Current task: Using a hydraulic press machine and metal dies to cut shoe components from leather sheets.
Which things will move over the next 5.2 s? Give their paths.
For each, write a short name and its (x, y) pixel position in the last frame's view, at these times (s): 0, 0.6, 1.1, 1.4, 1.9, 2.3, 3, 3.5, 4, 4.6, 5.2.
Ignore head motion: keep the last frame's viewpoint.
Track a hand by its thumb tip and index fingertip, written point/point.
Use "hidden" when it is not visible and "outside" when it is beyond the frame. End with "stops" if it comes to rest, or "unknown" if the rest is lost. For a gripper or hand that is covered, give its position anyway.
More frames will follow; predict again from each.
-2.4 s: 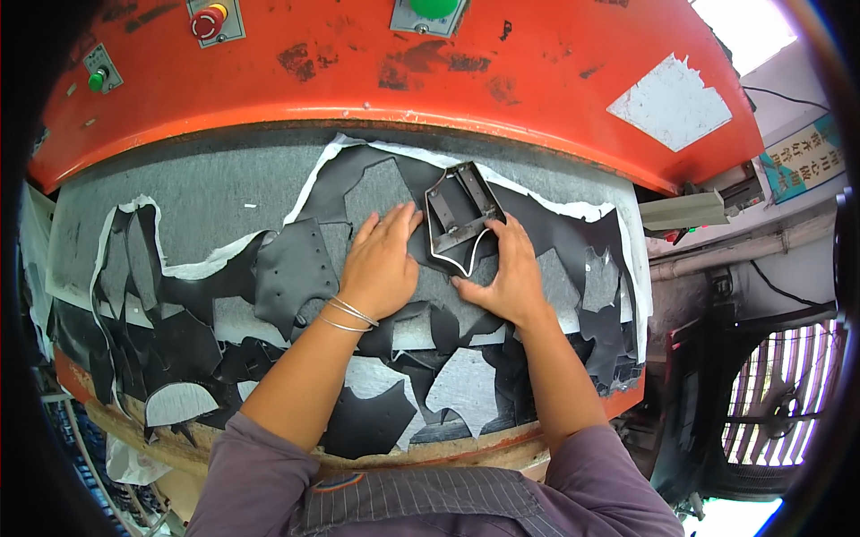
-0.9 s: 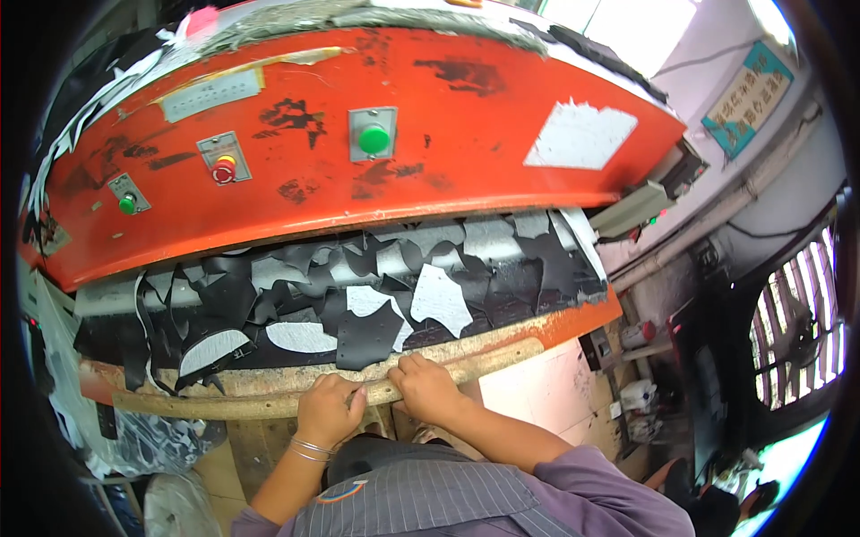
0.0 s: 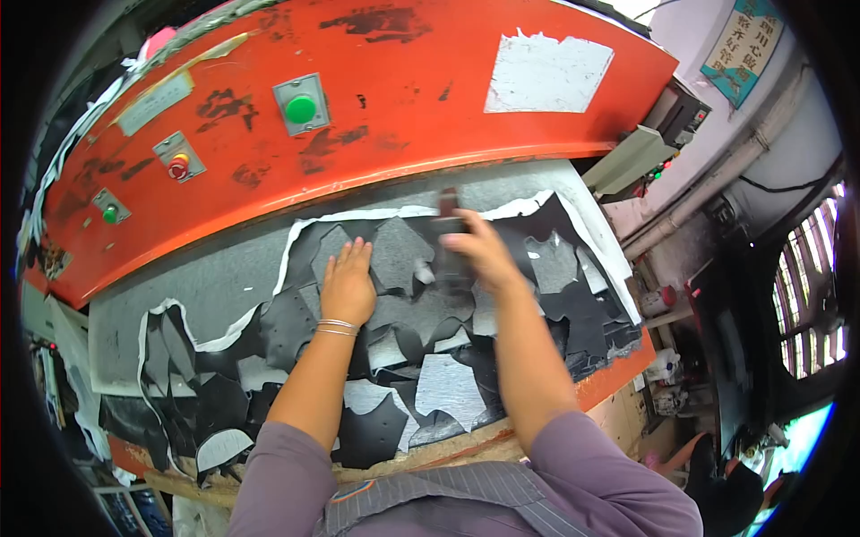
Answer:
angular metal cutting die: (453, 248) (521, 383) (502, 391) (532, 382) (557, 381) stops
half-moon metal cutting die: (224, 454) (224, 454) (224, 454) (224, 454) (224, 454) (224, 454) (224, 454) (224, 454) (224, 454) (224, 454) (297, 479)
grey-backed angular leather piece: hidden (471, 407) (463, 411) (414, 425) (246, 402) (193, 440) (351, 472) (360, 473) (400, 426) outside (185, 472)
grey-backed angular leather piece: (450, 389) (450, 389) (450, 389) (450, 389) (456, 398) (475, 410) (366, 447) (308, 337) (398, 418) (348, 535) (186, 466)
black perforated leather piece: (372, 432) (372, 432) (372, 432) (372, 432) (372, 432) (372, 432) (371, 477) (383, 485) (414, 459) outside (206, 503)
left hand: (364, 269)/(368, 243) (484, 404)/(477, 401) (456, 428)/(443, 388) (398, 426)/(392, 417) (237, 406)/(222, 399) (189, 445)/(180, 428) (338, 470)/(327, 446) (345, 472)/(336, 447) (370, 412)/(348, 401) outside/(327, 531) (184, 480)/(173, 471)
right hand: (455, 239)/(456, 213) (519, 431)/(516, 390) (517, 440)/(486, 397) (542, 443)/(538, 403) (461, 432)/(466, 381) (484, 417)/(490, 384) (374, 452)/(376, 429) (302, 346)/(306, 297) (402, 438)/(398, 403) (336, 465)/(325, 446) (303, 480)/(306, 458)

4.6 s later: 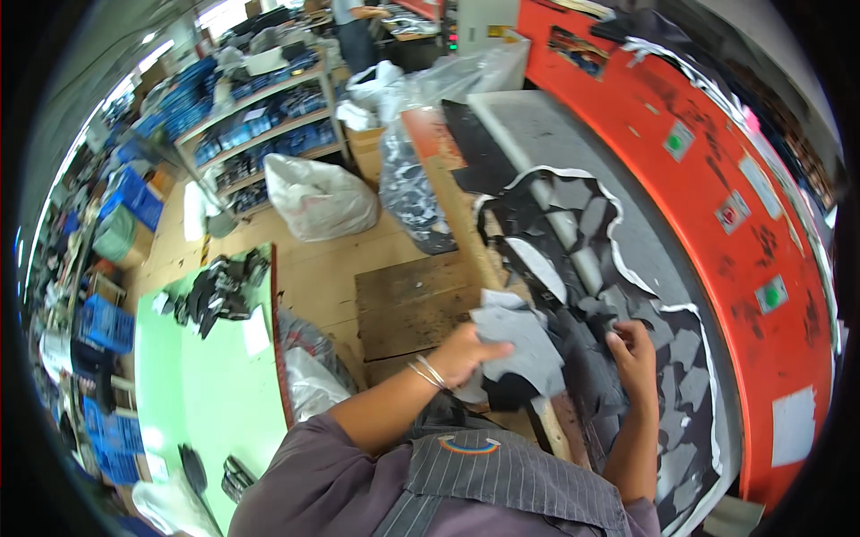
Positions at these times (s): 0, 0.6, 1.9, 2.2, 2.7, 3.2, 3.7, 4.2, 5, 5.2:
half-moon metal cutting die: (533, 273) (550, 292) (509, 284) (604, 315) (710, 409) (706, 387) (702, 386) (719, 385) hidden hidden
grey-backed angular leather piece: (517, 352) (480, 170) hidden hidden hidden hidden hidden hidden hidden hidden
grey-backed angular leather piece: (517, 352) (480, 170) hidden hidden hidden hidden hidden hidden hidden hidden
black perforated leather piece: (508, 389) (470, 197) hidden hidden hidden hidden hidden hidden hidden hidden
left hand: (510, 350)/(514, 331) (476, 167)/(468, 153) (187, 287)/(184, 281) (568, 180)/(568, 176) (685, 378)/(701, 361) (686, 375)/(705, 344) (686, 375)/(704, 348) (671, 236)/(665, 210) (580, 395)/(583, 391) (584, 394)/(584, 390)
right hand: (605, 337)/(612, 326) (555, 305)/(552, 305) (519, 320)/(537, 292) (595, 357)/(618, 333) (691, 430)/(713, 417) (695, 417)/(714, 401) (694, 417)/(708, 405) (713, 394)/(728, 391) (575, 439)/(592, 429) (580, 438)/(594, 429)

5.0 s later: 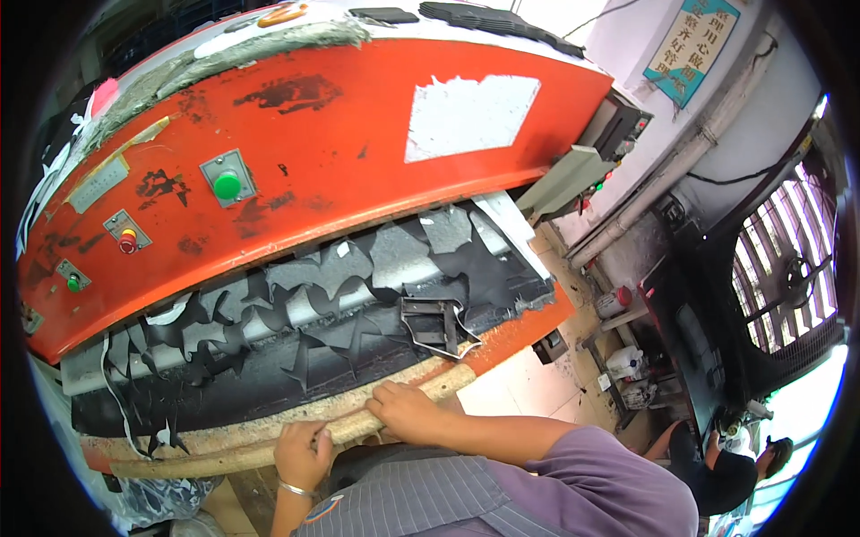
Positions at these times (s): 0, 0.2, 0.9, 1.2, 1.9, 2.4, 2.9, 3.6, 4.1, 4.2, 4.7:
half-moon metal cutting die: hidden hidden (347, 210) (493, 134) (274, 392) (221, 431) stops
large cut-up black leather sheet: (296, 302) (296, 302) (288, 317) (288, 312) (167, 370) (193, 357) (181, 365) (229, 361) (128, 303) (102, 278) hidden
large clear plastic bag: hidden hidden hidden hidden (64, 407) (64, 407) (64, 407) (89, 381) (80, 442) hidden (80, 428)
left hand: (326, 435)/(322, 428) (324, 430)/(321, 426) (331, 281)/(309, 274) (288, 239)/(286, 255) (87, 409)/(91, 413) (203, 422)/(188, 408) (98, 430)/(96, 429) (84, 422)/(86, 436) unknown
right hand: (387, 429)/(376, 410) (386, 424)/(376, 406) (354, 226)/(369, 197) (512, 133)/(493, 130) (313, 414)/(314, 365) (154, 277)/(159, 256) (153, 154)/(169, 164) (148, 462)/(138, 419) (59, 376)/(63, 363) unknown

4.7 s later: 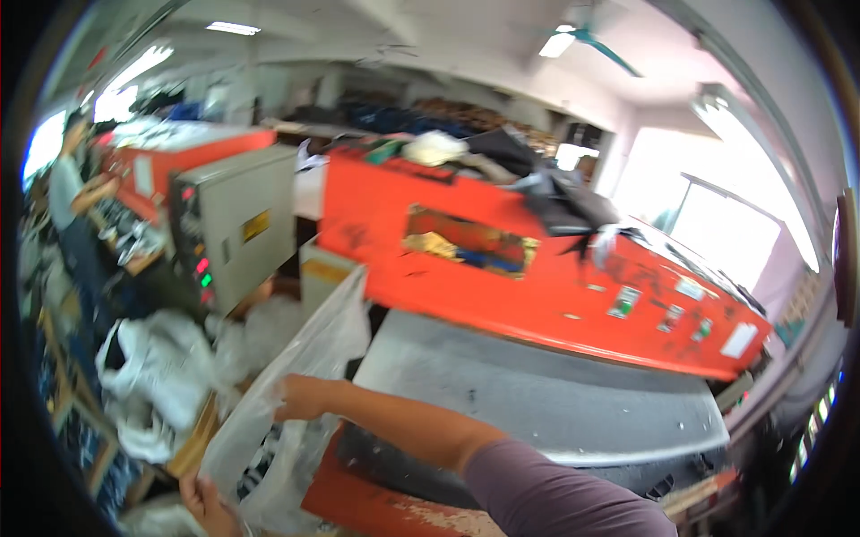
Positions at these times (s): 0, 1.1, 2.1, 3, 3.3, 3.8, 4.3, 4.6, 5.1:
small white-edged black leather sheet: hidden (612, 207) (657, 419) (619, 435) (614, 430) (606, 393) (620, 401) (643, 402) (651, 401)
large clear plastic bag: (289, 416) (291, 354) stops
left hand: (215, 484)/(197, 471) (373, 488)/(359, 477) (676, 394)/(674, 388) (647, 401)/(639, 398) (612, 387)/(603, 378) (588, 362)/(572, 362) (607, 389)/(592, 383) (620, 392)/(607, 386) (615, 412)/(614, 397)
right hand: (279, 424)/(272, 400) (666, 236)/(662, 231) (644, 430)/(612, 436) (661, 450)/(658, 459) (643, 452)/(644, 453) (642, 398)/(640, 391) (664, 395)/(669, 394) (698, 409)/(702, 402) (705, 466)/(707, 439)

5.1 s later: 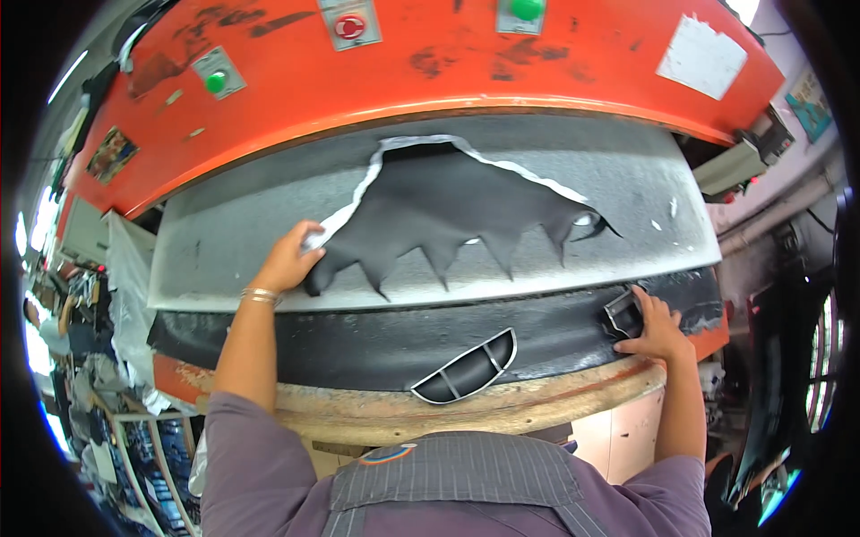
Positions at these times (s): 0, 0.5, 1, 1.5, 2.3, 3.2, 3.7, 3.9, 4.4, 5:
angular metal cutting die: (626, 315) (500, 282) (342, 236) (364, 225) (343, 238) (324, 232) (294, 205) (294, 205) hidden hidden
small white-edged black leather sheet: (450, 208) (421, 218) (406, 206) stops
left hand: (319, 256)/(317, 229) (297, 282)/(276, 260) (300, 317)/(301, 291) (330, 282)/(331, 264) (331, 276)/(314, 236) (335, 277)/(317, 238) (292, 265)/(272, 237) (266, 238)/(266, 232) (201, 136)/(196, 157) (344, 401)/(328, 366)
right hand: (620, 352)/(638, 286) (501, 321)/(517, 250) (357, 265)/(363, 207) (395, 206)/(406, 209) (384, 272)/(392, 235) (390, 275)/(395, 215) (396, 237)/(415, 184) (333, 85)/(338, 49) outside (378, 401)/(360, 367)

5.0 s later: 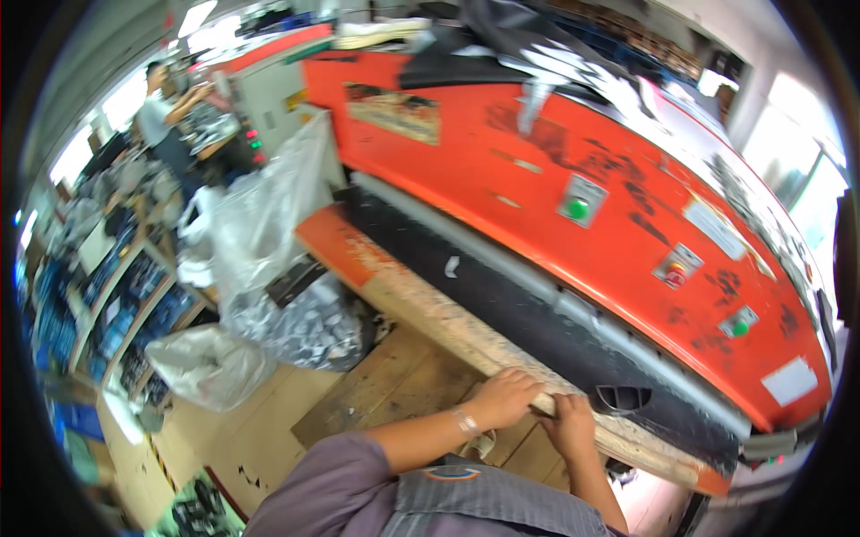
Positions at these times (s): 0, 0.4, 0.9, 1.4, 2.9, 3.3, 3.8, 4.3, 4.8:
angular metal cutting die: hidden hidden (598, 304) (636, 336) (620, 324) (620, 326) (619, 331) hidden hidden
left hand: (529, 408)/(543, 384) (526, 401)/(529, 392) (543, 329)/(546, 310) (536, 328)/(548, 301) (585, 327)/(599, 303) (587, 326)/(602, 298) (585, 304)/(593, 283) (573, 265)/(562, 267) (522, 404)/(521, 396)
right hand: (543, 421)/(556, 397) (535, 416)/(551, 402) (563, 338)/(579, 301) (617, 347)/(651, 337) (597, 367)/(628, 332) (594, 364)/(626, 336) (623, 358)/(658, 339) (665, 334)/(688, 327) (518, 420)/(532, 410)

